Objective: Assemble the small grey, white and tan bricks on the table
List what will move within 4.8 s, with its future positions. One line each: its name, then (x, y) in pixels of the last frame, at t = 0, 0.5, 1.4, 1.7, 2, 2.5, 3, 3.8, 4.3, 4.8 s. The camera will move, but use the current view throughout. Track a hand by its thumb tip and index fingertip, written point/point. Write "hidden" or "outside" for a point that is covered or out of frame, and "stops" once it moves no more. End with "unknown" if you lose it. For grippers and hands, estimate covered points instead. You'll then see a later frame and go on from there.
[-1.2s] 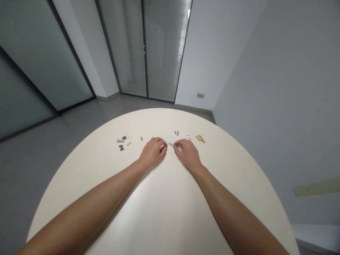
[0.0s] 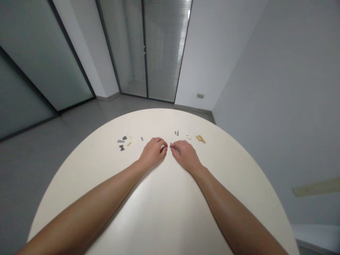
long grey brick: (171, 145) (171, 139) (173, 134) stops
small white brick piece: (131, 137) (131, 137) (131, 137) (131, 137) (131, 137) (131, 137) (145, 140) (169, 145) stops
left hand: (165, 148)/(168, 148) (165, 147)/(167, 148) (165, 147)/(167, 148) (164, 148)/(167, 148) (164, 148)/(167, 148) (162, 147)/(164, 146) (152, 143)/(144, 131) (163, 153)/(173, 141) (165, 150)/(169, 140) (166, 148)/(169, 145)
right hand: (173, 148)/(170, 148) (173, 148)/(169, 141) (171, 145)/(174, 134) (170, 152)/(173, 141) (172, 154)/(173, 143) (172, 152)/(172, 143) (172, 152)/(172, 143) (172, 152)/(170, 146) (171, 149)/(170, 149) (173, 145)/(170, 145)

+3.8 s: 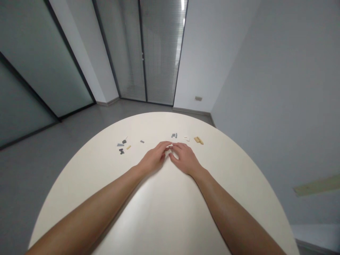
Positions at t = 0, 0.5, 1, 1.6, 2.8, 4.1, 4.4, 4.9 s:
left hand: (162, 155)/(172, 144) (165, 153)/(168, 143) (165, 150)/(168, 148) (167, 149)/(168, 146) (167, 151)/(169, 149) stops

